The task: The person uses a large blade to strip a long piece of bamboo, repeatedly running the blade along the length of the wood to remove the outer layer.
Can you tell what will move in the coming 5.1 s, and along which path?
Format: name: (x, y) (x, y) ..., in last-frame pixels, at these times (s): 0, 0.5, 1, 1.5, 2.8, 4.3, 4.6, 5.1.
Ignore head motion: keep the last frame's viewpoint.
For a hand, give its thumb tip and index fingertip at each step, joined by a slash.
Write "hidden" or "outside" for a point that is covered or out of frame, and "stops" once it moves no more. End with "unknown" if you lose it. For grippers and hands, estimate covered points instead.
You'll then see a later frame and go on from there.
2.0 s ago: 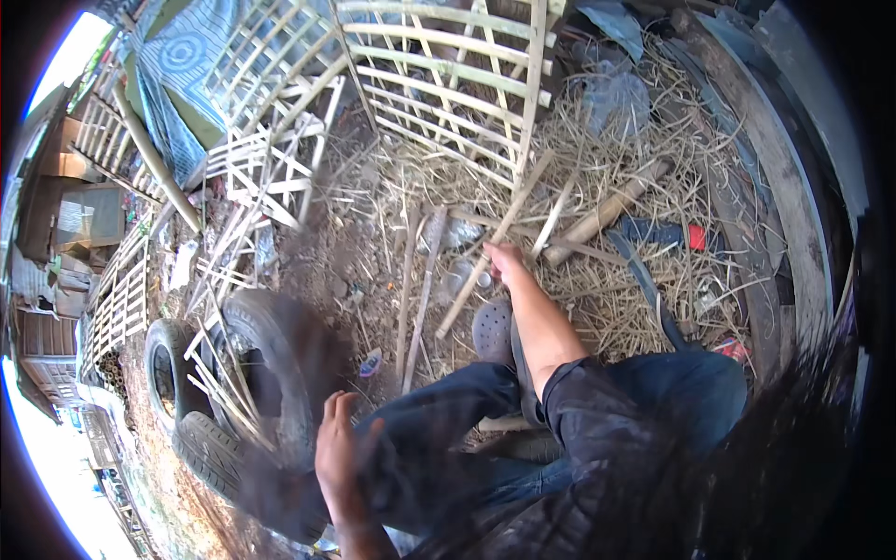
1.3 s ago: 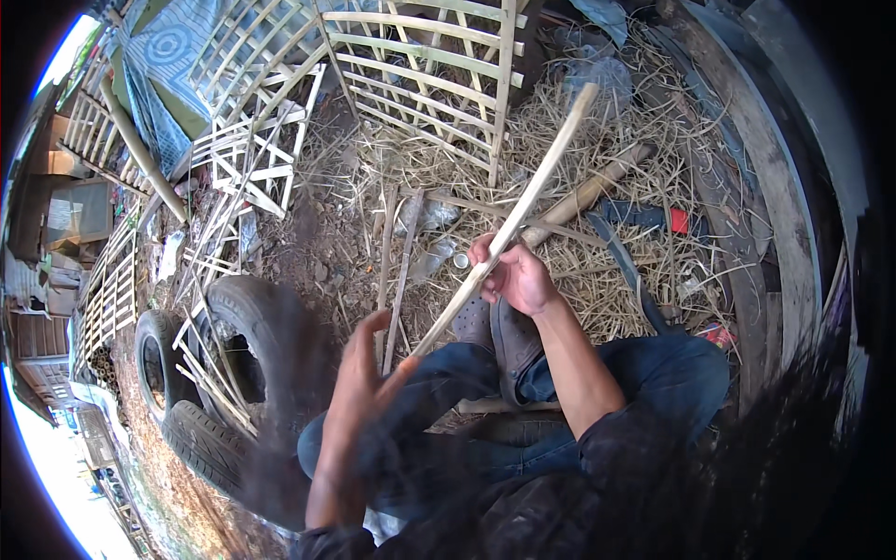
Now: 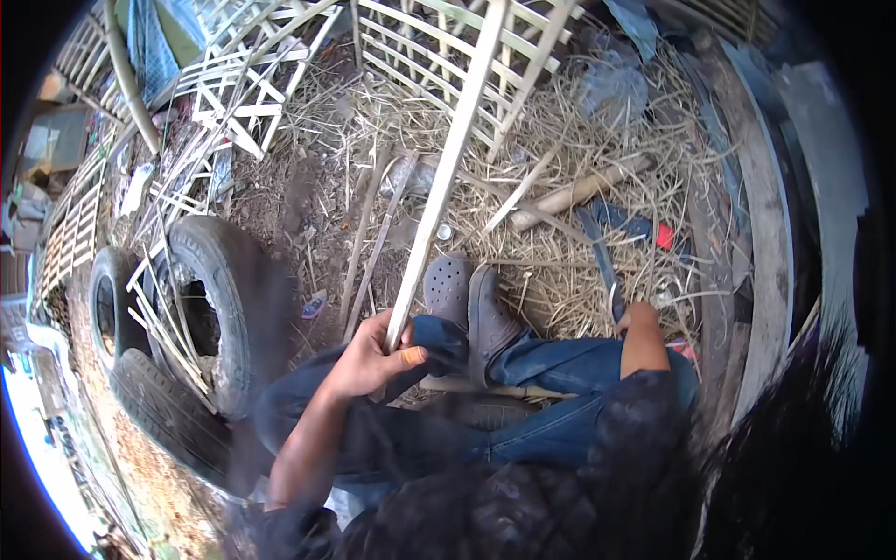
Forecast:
long pale bamboo strip: (442, 182) (473, 201) (480, 198) (501, 224) (523, 227) (537, 239) (518, 240) (540, 242)
machete with dark handle: (606, 269) (639, 265) (699, 202) (420, 234) (585, 92) (615, 137) (624, 122) (651, 128)
left hand: (427, 350)/(403, 340) (441, 364)/(419, 354) (444, 361)/(420, 364) (445, 383)/(432, 379) (445, 360)/(450, 352) (433, 407)/(431, 403) (418, 408)/(417, 408) (437, 418)/(429, 401)
right hand: (623, 331)/(632, 324) (686, 312)/(706, 312) (712, 335)/(724, 335) (561, 323)/(602, 292) (672, 237)/(697, 228) (679, 250)/(708, 255) (670, 246)/(703, 246) (677, 266)/(703, 262)

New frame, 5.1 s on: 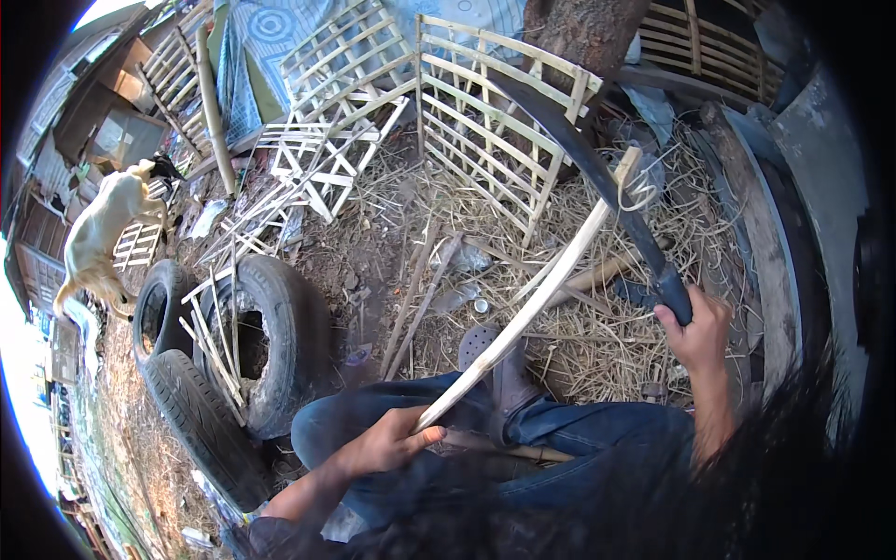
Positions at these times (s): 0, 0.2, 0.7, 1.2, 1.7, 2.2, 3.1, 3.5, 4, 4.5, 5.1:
long pale bamboo strip: (542, 295) (550, 295) (528, 301) (530, 301) (543, 302) (542, 303) (530, 299) (521, 294) (512, 293) (481, 289) (498, 279)
machete with dark handle: (610, 192) (549, 245) (584, 194) (520, 259) (529, 257) (600, 165) (608, 178) (600, 162) (600, 151) (559, 187) (568, 167)
left hand: (445, 432)/(442, 426) (451, 428)/(449, 420) (430, 432)/(432, 433) (429, 429)/(426, 429) (437, 429)/(435, 422) (444, 426)/(435, 429) (434, 430)/(431, 428) (432, 431)/(424, 433) (415, 435)/(393, 452) (390, 432)/(383, 456) (410, 434)/(396, 454)
right hand: (655, 305)/(682, 301) (632, 332)/(669, 319) (645, 296)/(679, 294) (621, 312)/(658, 303) (634, 314)/(667, 303) (663, 288)/(684, 289) (661, 278)/(684, 271) (658, 282)/(672, 278) (659, 289)/(657, 292) (631, 284)/(663, 276) (632, 295)/(641, 287)

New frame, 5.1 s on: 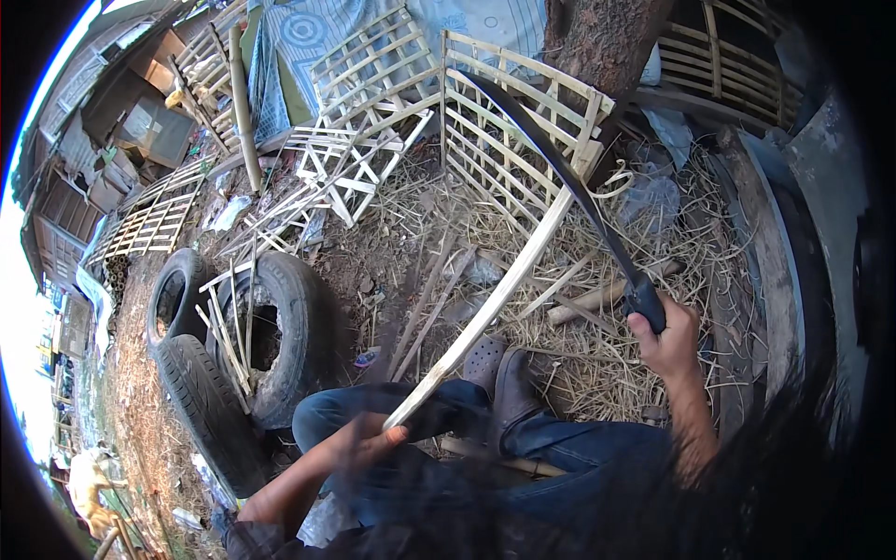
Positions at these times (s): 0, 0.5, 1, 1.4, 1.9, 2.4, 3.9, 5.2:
long pale bamboo strip: (503, 293) (518, 316) (529, 310) (529, 316) (518, 320) (546, 307) (517, 322) (536, 319)
machete with dark handle: (574, 189) (601, 212) (600, 202) (545, 254) (599, 223) (612, 208) (595, 209) (566, 216)
left hand: (407, 431)/(392, 450) (405, 441)/(397, 451) (428, 432)/(415, 451) (425, 432)/(414, 443) (423, 430)/(420, 442) (438, 431)/(432, 437) (411, 439)/(407, 441) (417, 443)/(415, 445)
right hand: (629, 315)/(640, 308) (634, 315)/(666, 303) (644, 314)/(662, 312) (620, 329)/(651, 323) (648, 309)/(676, 311) (650, 326)/(652, 338) (639, 321)/(666, 312) (634, 319)/(658, 317)

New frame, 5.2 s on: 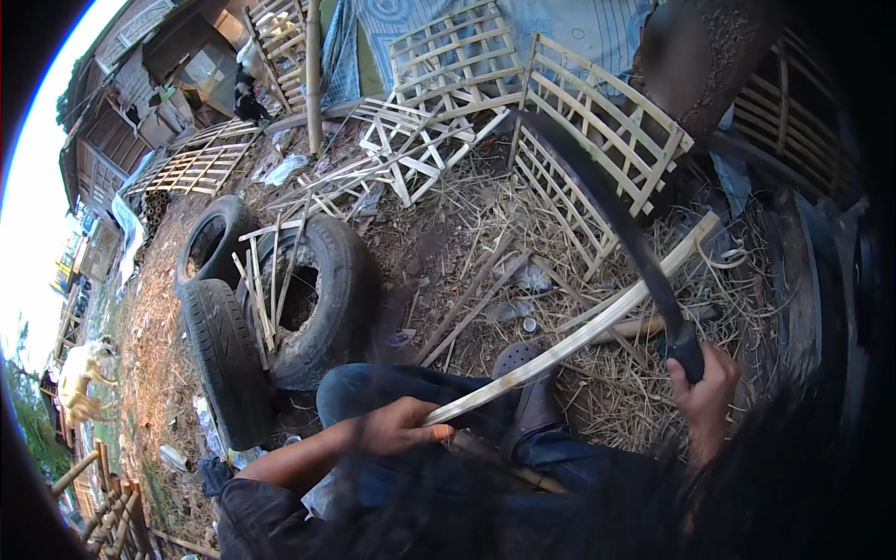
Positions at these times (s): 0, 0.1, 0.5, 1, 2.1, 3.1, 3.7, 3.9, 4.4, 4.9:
long pale bamboo strip: (584, 333) (566, 330) (545, 325) (548, 325) (554, 334) (561, 313) (558, 330) (560, 325) (562, 335) (541, 326)
machete with dark handle: (630, 238) (634, 243) (633, 254) (647, 239) (653, 246) (661, 209) (657, 244) (668, 235) (579, 270) (633, 254)
left hand: (446, 434)/(439, 435) (437, 433)/(429, 435) (429, 427)/(420, 429) (427, 431)/(425, 426) (433, 415)/(412, 434) (435, 417)/(422, 422) (440, 417)/(426, 422) (441, 425)/(424, 426) (430, 431)/(411, 433) (432, 418)/(420, 426)
right hand: (675, 351)/(695, 353) (678, 344)/(706, 342) (672, 340)/(703, 344) (675, 339)/(700, 340) (681, 345)/(706, 353) (687, 339)/(695, 345) (689, 339)/(710, 341) (684, 349)/(705, 346) (653, 358)/(685, 350) (665, 340)/(690, 344)

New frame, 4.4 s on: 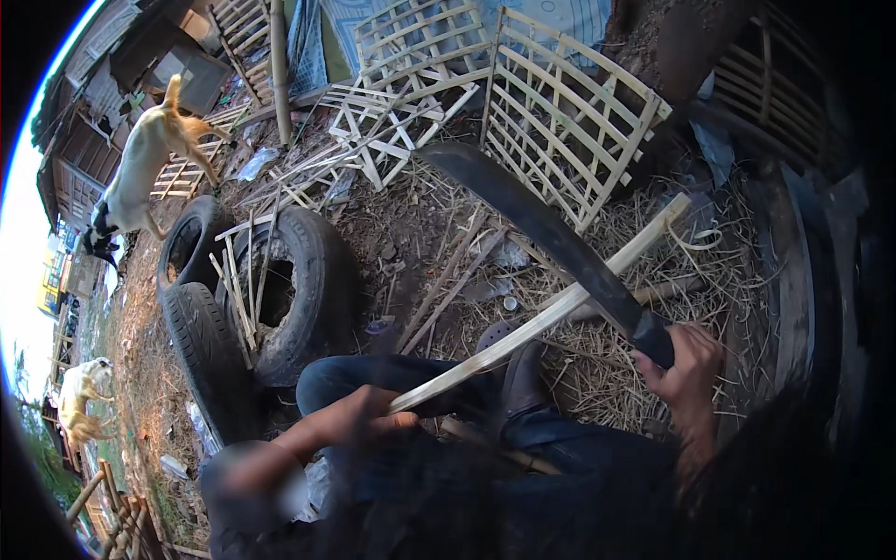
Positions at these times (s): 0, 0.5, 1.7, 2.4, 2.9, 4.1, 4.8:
long pale bamboo strip: (549, 316) (525, 308) (520, 314) (544, 308) (399, 320) (409, 328) (419, 326)
machete with dark handle: (564, 248) (623, 230) (624, 237) (557, 240) (455, 234) (410, 248) (439, 228)
left hand: (414, 422)/(396, 423) (413, 409)/(404, 416) (412, 424)/(413, 412) (417, 414)/(395, 431) (330, 438)/(323, 456) (347, 444)/(331, 464) (345, 438)/(339, 453)
right hand: (647, 341)/(681, 333) (659, 321)/(687, 325) (665, 330)/(691, 327) (629, 339)/(666, 323) (525, 320)/(562, 305) (474, 310)/(511, 294) (503, 281)/(539, 269)

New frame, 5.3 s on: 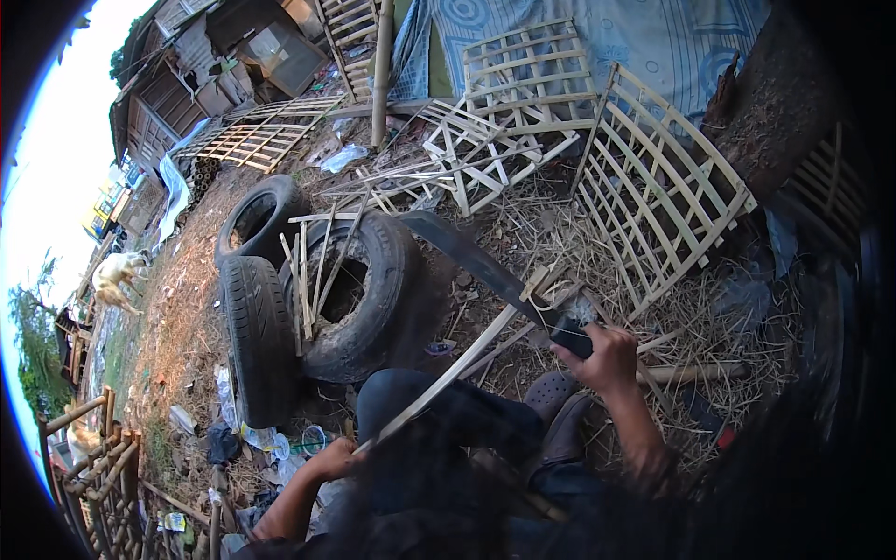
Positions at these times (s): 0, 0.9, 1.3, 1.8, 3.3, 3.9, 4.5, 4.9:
long pale bamboo strip: (466, 358) (448, 390) (473, 362) (402, 293) (410, 286) (410, 283) (403, 292) (406, 290)
machete with dark handle: (501, 283) (521, 343) (565, 345) (491, 308) (493, 340) (495, 331) (477, 322) (489, 330)
left hand: (372, 455)/(356, 470) (385, 445)/(339, 426) (428, 391)/(404, 332) (391, 305)/(361, 286) (384, 295)/(363, 280) (384, 292)/(358, 275) (378, 304)/(350, 288) (383, 300)/(359, 286)
right hand: (553, 351)/(588, 343) (548, 389)/(564, 395) (576, 390)/(579, 413) (506, 340)/(512, 365) (515, 377)/(523, 400) (518, 368)/(528, 391) stops

